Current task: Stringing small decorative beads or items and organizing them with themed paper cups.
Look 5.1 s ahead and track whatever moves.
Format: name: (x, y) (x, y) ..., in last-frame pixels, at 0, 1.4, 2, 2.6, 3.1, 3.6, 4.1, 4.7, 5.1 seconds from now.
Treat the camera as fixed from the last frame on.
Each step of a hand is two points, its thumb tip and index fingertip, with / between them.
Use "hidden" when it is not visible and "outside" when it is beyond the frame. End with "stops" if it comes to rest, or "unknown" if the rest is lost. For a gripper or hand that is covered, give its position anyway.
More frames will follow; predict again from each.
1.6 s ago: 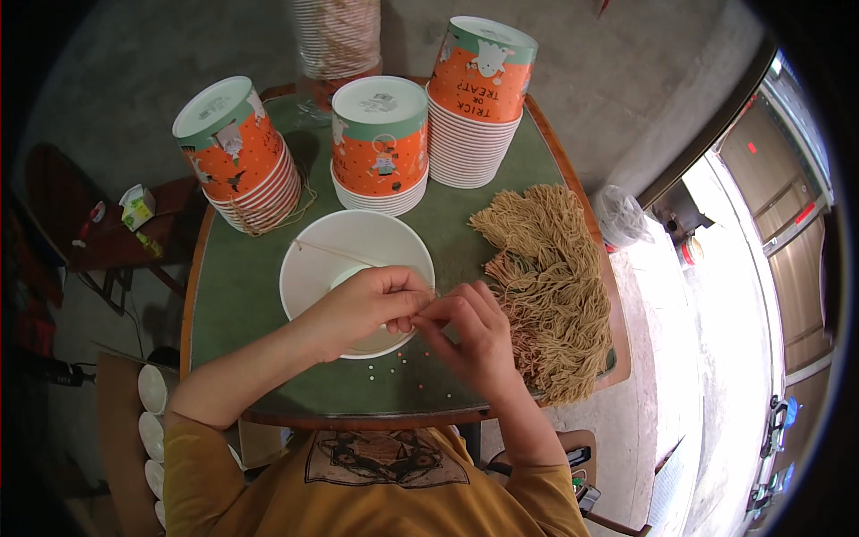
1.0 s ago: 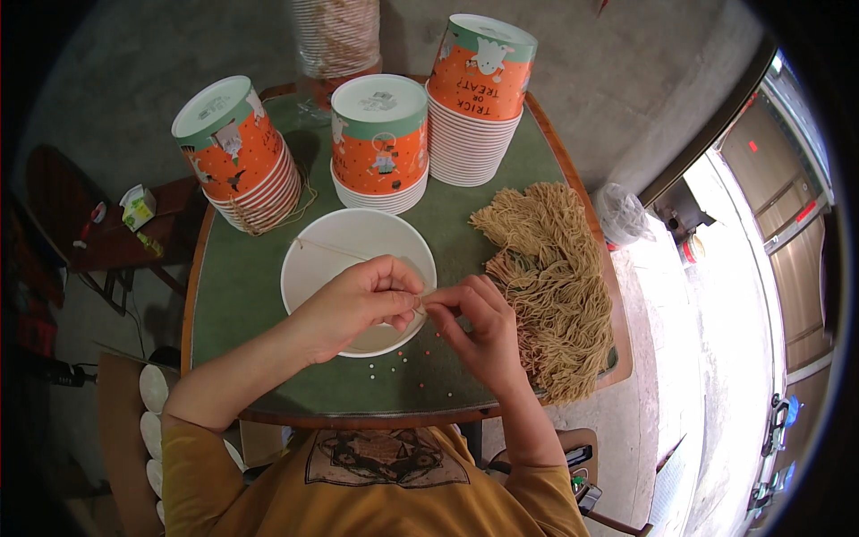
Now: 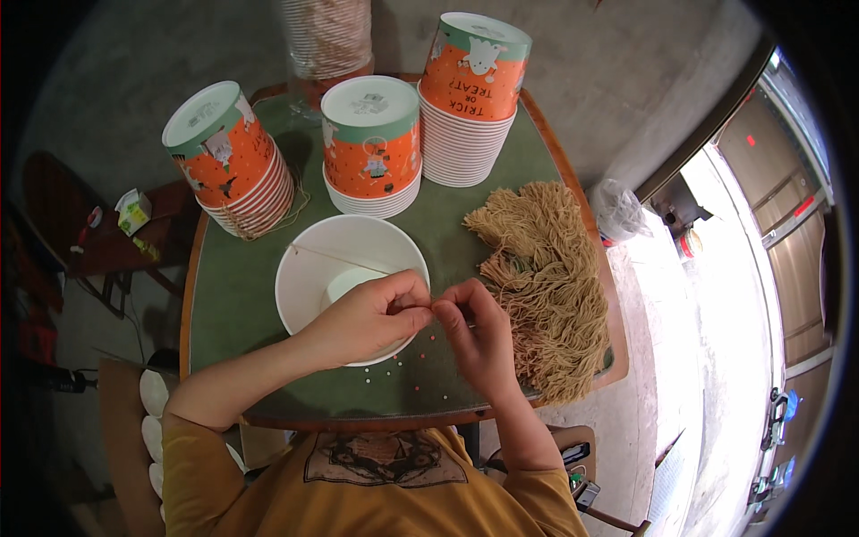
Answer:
piece of tan twine: (362, 267) (351, 269) (351, 270) (359, 277) (348, 278) stops
left hand: (427, 321)/(420, 316) (411, 304)/(414, 302) (400, 311)/(409, 298) (398, 327)/(411, 285) (398, 331)/(407, 314) (398, 332)/(394, 321) (403, 333)/(405, 306) (402, 328)/(407, 294) (402, 329)/(409, 294)
right hand: (433, 313)/(443, 309) (413, 329)/(413, 319) (415, 332)/(414, 314) (421, 328)/(423, 311) (413, 331)/(424, 325) (412, 334)/(421, 331) (417, 325)/(423, 322) (417, 330)/(426, 314) (417, 334)/(426, 322)

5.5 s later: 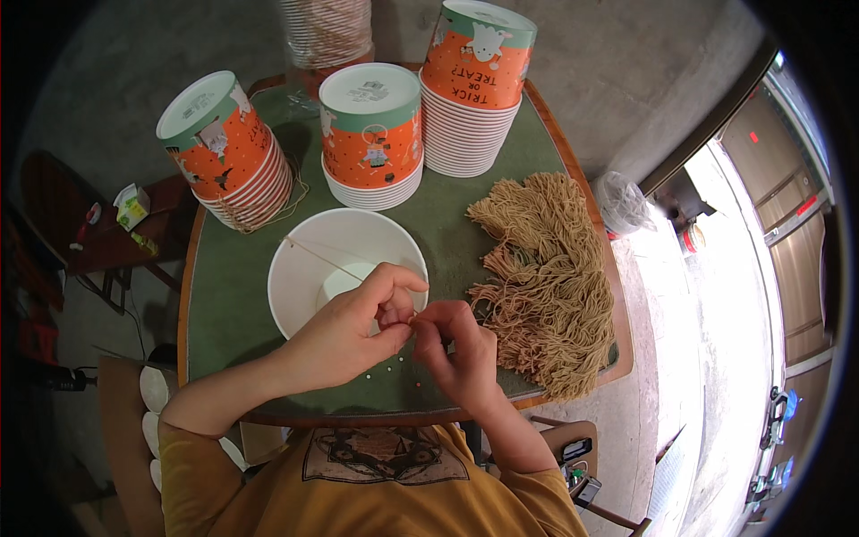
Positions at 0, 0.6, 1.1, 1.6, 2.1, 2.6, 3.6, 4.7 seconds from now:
orange Halloween paper bucket: (346, 278) (347, 275) (347, 278) (345, 278) (348, 274) (355, 271) (345, 250) (309, 284)
piece of tan twine: (356, 277) (351, 273) (352, 274) (349, 275) (348, 277) (369, 273) (376, 286) hidden
left hand: (407, 332)/(418, 293) (400, 326)/(402, 316) (400, 329)/(400, 321) (397, 324)/(399, 316) (397, 326)/(398, 319) (366, 343)/(373, 338) (347, 336)/(355, 339) (249, 301)/(253, 243)
right hand: (416, 329)/(426, 315) (427, 337)/(433, 333) (408, 348)/(429, 324) (424, 342)/(431, 339) (412, 340)/(425, 334) (404, 357)/(418, 346) (364, 375)/(350, 364) (404, 216)/(403, 212)

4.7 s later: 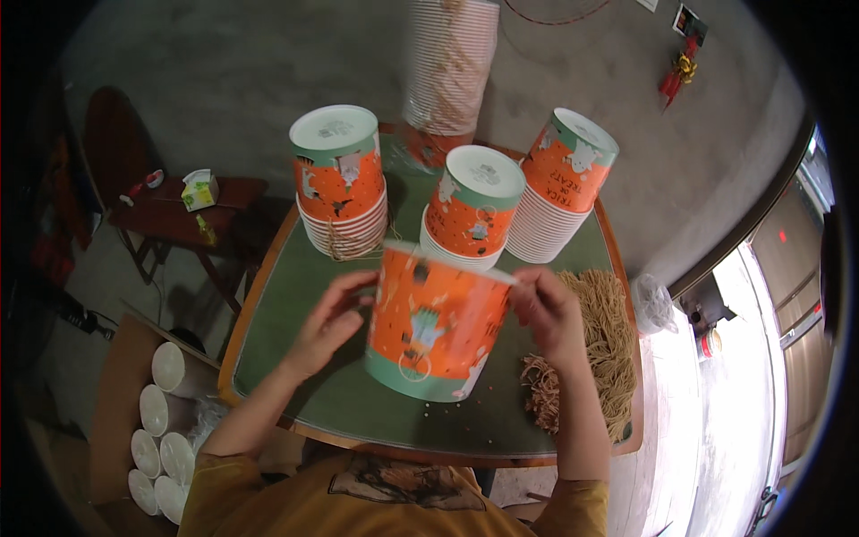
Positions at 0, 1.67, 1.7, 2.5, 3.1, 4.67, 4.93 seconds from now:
orange Halloween paper bucket: (436, 322) (343, 158) stops
right hand: (509, 287)/(506, 284) (382, 164)/(384, 168) (382, 164)/(384, 169) (394, 262)/(392, 239) (293, 350)/(273, 318) (305, 374)/(294, 343) (295, 371)/(288, 342)

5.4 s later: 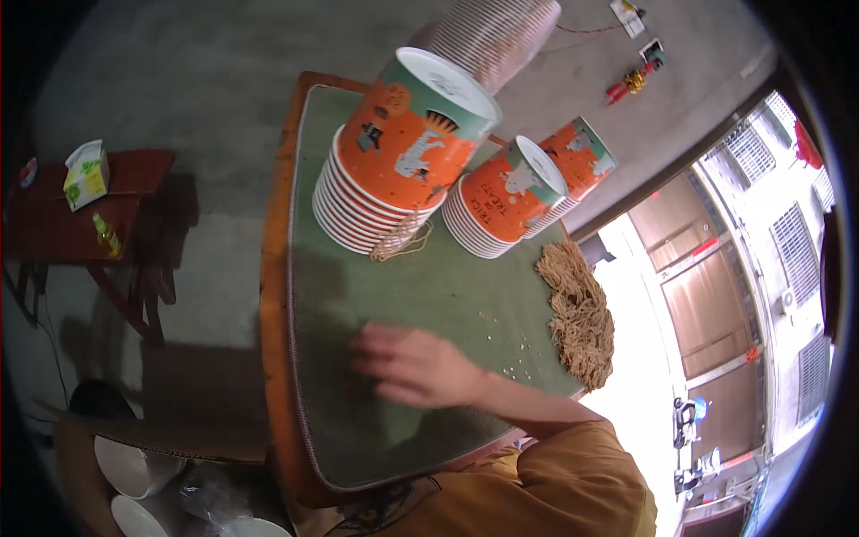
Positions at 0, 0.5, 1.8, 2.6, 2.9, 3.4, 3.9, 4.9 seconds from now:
orange Halloween paper bucket: (515, 188) (508, 191) (533, 292) (552, 302) (552, 302) (552, 302) (544, 289) (544, 296)
piece of tan twine: hidden hidden hidden (606, 352) (579, 367) (592, 362) (569, 363) (591, 363)
right hand: (385, 387)/(363, 363) (528, 183)/(536, 178) (556, 314)/(558, 303) (578, 392)/(590, 380) (588, 367)/(596, 358) (592, 352)/(581, 343) (574, 331)/(575, 333) (548, 331)/(564, 330)

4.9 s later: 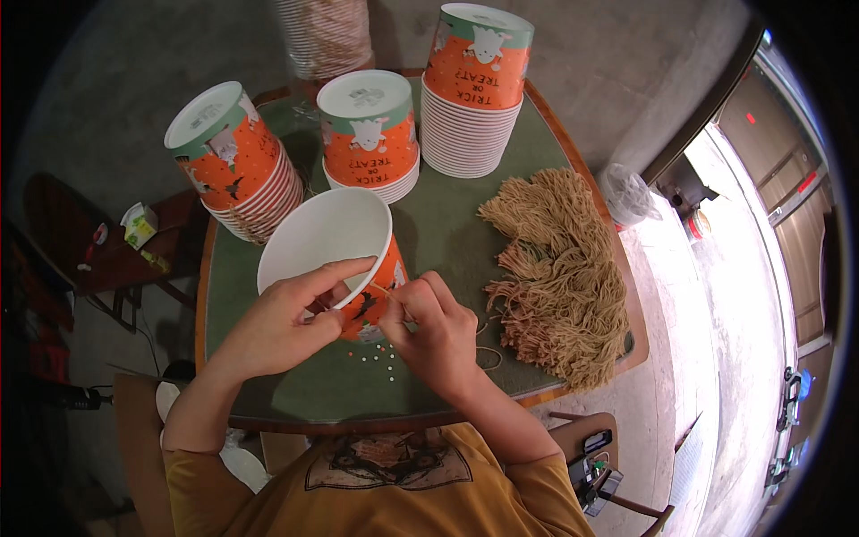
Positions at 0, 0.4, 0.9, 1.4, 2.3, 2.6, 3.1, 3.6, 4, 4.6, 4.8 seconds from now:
orange Halloween paper bucket: (333, 260) (340, 263) (345, 262) (360, 265) stops
piece of tan twine: (489, 357) (492, 357) (496, 359) (457, 359) (449, 333) (442, 290) (424, 296) (438, 333) (438, 333) (439, 313) (436, 307)
left hand: (332, 320)/(368, 265) (343, 320)/(377, 271) (382, 298)/(375, 302) (418, 295)/(425, 269) (432, 296)/(434, 302) (432, 291)/(435, 300) (417, 288)/(426, 281) (425, 303)/(437, 282) (423, 308)/(439, 283) (418, 309)/(415, 301) (412, 304)/(417, 295)
right hand: (394, 303)/(399, 303) (398, 304)/(402, 304) (410, 313)/(417, 306) (423, 291)/(425, 293) (455, 296)/(461, 284) (429, 322)/(437, 313) (429, 325)/(427, 309) (434, 309)/(440, 296) (431, 311)/(434, 306) stops

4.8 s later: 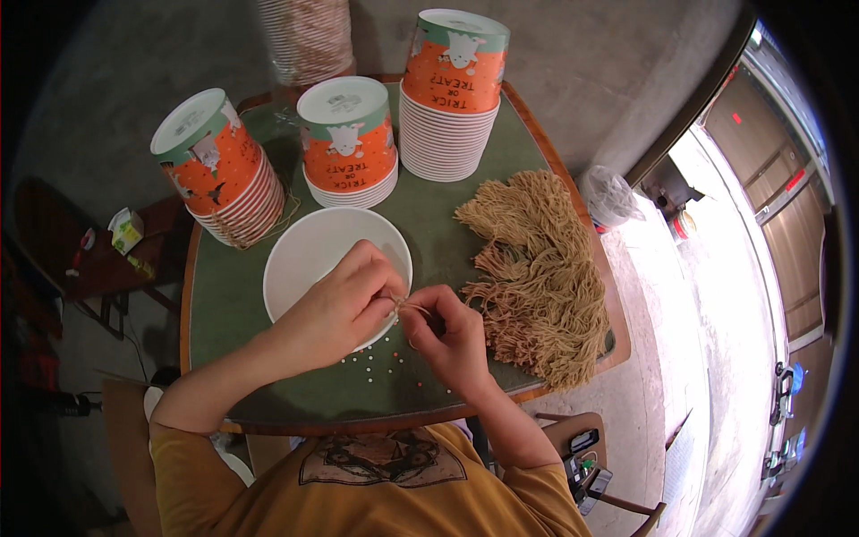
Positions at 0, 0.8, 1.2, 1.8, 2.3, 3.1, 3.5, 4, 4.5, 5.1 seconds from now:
piece of tan twine: (409, 307) (407, 319) (406, 317) (403, 324) (401, 324) (399, 319) (402, 306) (411, 311) (404, 312) (403, 315)
left hand: (386, 305)/(390, 296) (383, 314)/(385, 302) (385, 317)/(387, 307) (385, 315)/(383, 309) (383, 314)/(383, 305) (381, 314)/(380, 307) (387, 314)/(392, 273) (396, 310)/(404, 269) (394, 323)/(408, 281) (394, 304)/(392, 298)

